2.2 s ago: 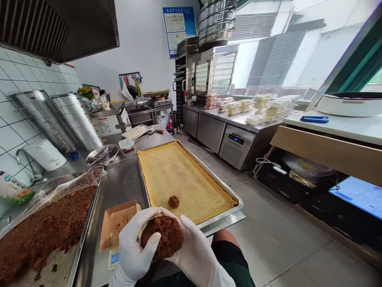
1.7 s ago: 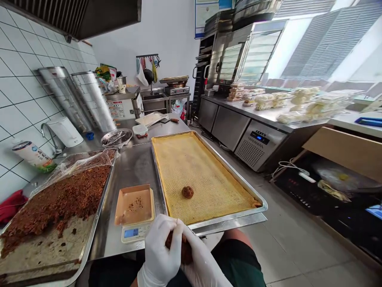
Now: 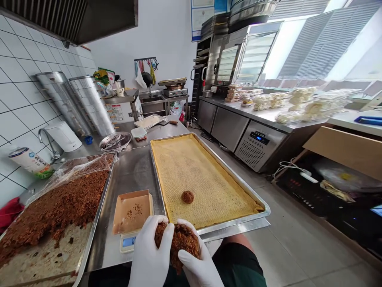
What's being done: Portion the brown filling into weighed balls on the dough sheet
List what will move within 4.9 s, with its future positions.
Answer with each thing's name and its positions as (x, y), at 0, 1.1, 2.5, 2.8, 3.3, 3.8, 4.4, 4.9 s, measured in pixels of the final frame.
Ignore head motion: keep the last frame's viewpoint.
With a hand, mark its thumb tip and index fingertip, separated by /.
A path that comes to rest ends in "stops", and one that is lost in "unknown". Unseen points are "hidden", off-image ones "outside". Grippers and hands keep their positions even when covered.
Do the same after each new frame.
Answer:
large lump of brown filling: (181, 244) (195, 251) (200, 249) (208, 248) (228, 253) (236, 253) (229, 248) (216, 243)
brown filling ball: hidden (137, 209) (138, 204) (134, 202) (174, 201) (174, 201) (174, 184) (182, 184)
brown paper tray: (133, 212) (133, 212) (133, 212) (140, 213) stops
left hand: (171, 227)/(170, 227) (130, 205)/(132, 200) (139, 206)/(142, 201) (140, 188)/(144, 193) (187, 192)/(185, 194) (184, 186)/(189, 197) (194, 184)/(190, 184) (219, 237)/(218, 223)
right hand: (183, 254)/(182, 223) (206, 245)/(192, 227) (211, 235)/(198, 224) (219, 235)/(205, 223) (240, 241)/(222, 226) (249, 241)/(228, 225) (246, 237)/(222, 222) (235, 233)/(230, 218)

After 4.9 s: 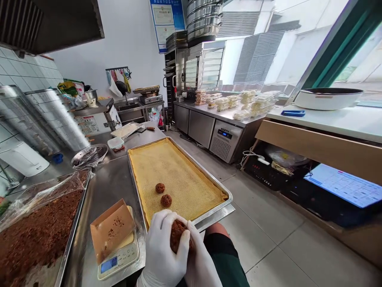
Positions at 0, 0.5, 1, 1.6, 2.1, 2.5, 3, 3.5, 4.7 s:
large lump of brown filling: (180, 238) (172, 250) (172, 244) (173, 240) (169, 237) (158, 253) (165, 255) (161, 260) (170, 248)
brown filling ball: hidden hidden hidden (110, 217) (109, 225) stops
brown paper tray: (113, 229) (113, 229) (113, 229) (120, 220) (110, 227) stops
left hand: (184, 231)/(182, 218) (172, 229)/(170, 242) (164, 232)/(168, 227) (121, 209)/(121, 211) (111, 250)/(115, 249) (141, 260)/(140, 234) (153, 259)/(155, 241) (151, 259)/(157, 246) (98, 226)/(102, 219)
right hand: (193, 224)/(191, 212) (175, 227)/(176, 223) (170, 234)/(176, 219) (176, 229)/(170, 219) (179, 217)/(171, 215) (166, 226)/(157, 222) (166, 231)/(157, 228) (153, 245)/(151, 235) (169, 233)/(167, 220)

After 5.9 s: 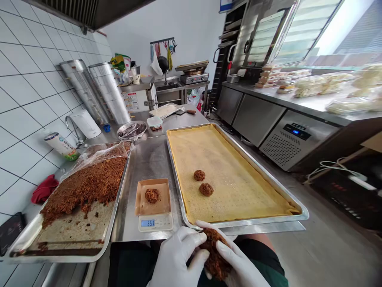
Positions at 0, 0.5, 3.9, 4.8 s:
large lump of brown filling: (214, 253) (215, 246) (236, 263) (254, 234)
brown filling ball: (152, 195) (152, 195) (183, 217) (192, 177)
left hand: (200, 249)/(209, 237) (170, 210)/(172, 202) (183, 191)/(201, 216) (214, 175)/(207, 172)
right hand: (215, 238)/(203, 221) (216, 234)/(207, 220) (237, 242)/(222, 233) (275, 213)/(246, 202)

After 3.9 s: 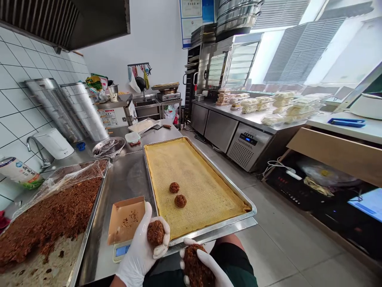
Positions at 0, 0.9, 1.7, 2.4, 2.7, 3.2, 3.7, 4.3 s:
large lump of brown filling: (198, 268) (209, 236) (183, 247) (179, 247) (176, 246) (161, 249) (172, 240) (176, 239)
brown filling ball: (156, 233) (166, 189) (162, 194) stops
brown filling ball: hidden hidden hidden hidden hidden (152, 234) (120, 222) (127, 213)
left hand: (151, 206)/(167, 228) (179, 186)/(175, 184) (188, 240)/(188, 236) (172, 232)/(175, 218) (177, 237)/(175, 226) (154, 221)/(151, 234) (122, 207)/(123, 220) (125, 227)/(131, 218)
right hand: (198, 246)/(188, 241) (222, 213)/(204, 207) (189, 222)/(185, 224) (178, 228)/(173, 223) (184, 228)/(177, 228) (155, 232)/(152, 228) (169, 226)/(170, 218) (177, 217)/(172, 220)

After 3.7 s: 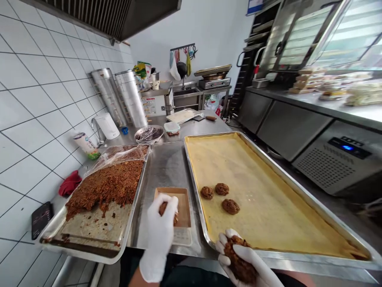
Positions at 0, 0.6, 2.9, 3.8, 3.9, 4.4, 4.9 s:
large lump of brown filling: (240, 259) (245, 259) outside (261, 283) (260, 280) (247, 266) (243, 275)
brown filling ball: (167, 211) (170, 202) stops
left hand: (178, 200)/(177, 212) (178, 220)/(182, 212) (262, 279)/(249, 267) (171, 200)/(175, 203) (167, 201)/(174, 199) (225, 281)/(226, 255) (227, 284)/(233, 263)
right hand: (236, 240)/(234, 230) (246, 233)/(236, 233) (276, 284)/(275, 278) (253, 262)/(244, 251) (254, 260)/(244, 250) (253, 247)/(238, 237) (239, 266)/(229, 245)

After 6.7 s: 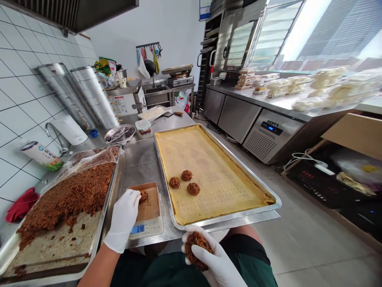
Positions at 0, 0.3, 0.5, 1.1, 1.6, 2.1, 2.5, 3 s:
large lump of brown filling: (198, 250) (200, 250) (203, 252) (183, 261) (153, 238) (154, 240) (163, 250) (164, 239)
brown filling ball: (143, 196) (143, 196) (143, 196) (143, 196) (143, 196) (131, 197) (133, 212) (137, 219)
left hand: (138, 195)/(141, 195) (136, 197)/(141, 196) (122, 190)/(125, 184) (130, 191)/(133, 186) (146, 198)/(144, 194) (130, 184)/(140, 183) (133, 201)/(134, 193) (136, 219)/(144, 214)
right hand: (193, 242)/(188, 229) (197, 243)/(191, 229) (201, 245)/(193, 231) (181, 255)/(173, 239) (148, 238)/(147, 212) (148, 242)/(144, 218) (161, 254)/(152, 234) (161, 240)/(157, 215)

